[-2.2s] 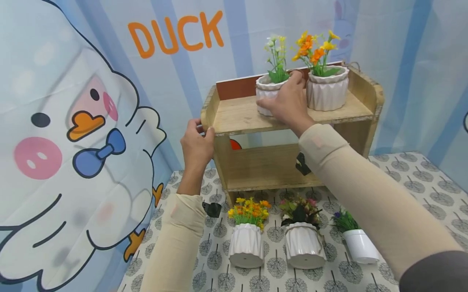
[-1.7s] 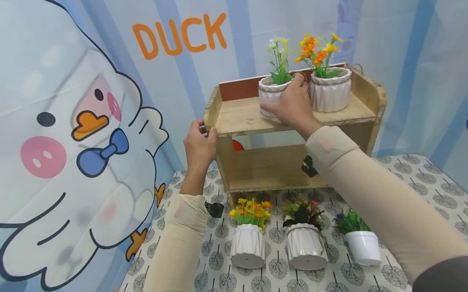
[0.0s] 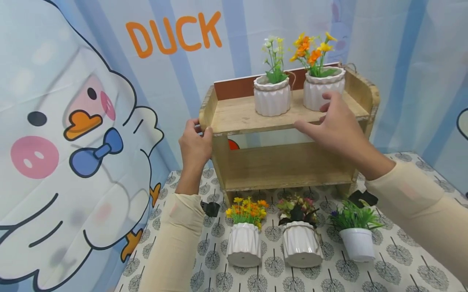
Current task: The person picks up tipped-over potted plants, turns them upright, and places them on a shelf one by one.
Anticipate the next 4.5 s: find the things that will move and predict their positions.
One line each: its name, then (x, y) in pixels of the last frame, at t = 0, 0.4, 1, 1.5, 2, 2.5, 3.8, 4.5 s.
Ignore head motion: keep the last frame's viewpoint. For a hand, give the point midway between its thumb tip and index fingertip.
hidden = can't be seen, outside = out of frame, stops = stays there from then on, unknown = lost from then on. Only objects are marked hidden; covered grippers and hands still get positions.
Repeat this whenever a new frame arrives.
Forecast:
right hand: (302, 109) (313, 122) (326, 153) (333, 181) (340, 200) (347, 217) (345, 231) (345, 226)

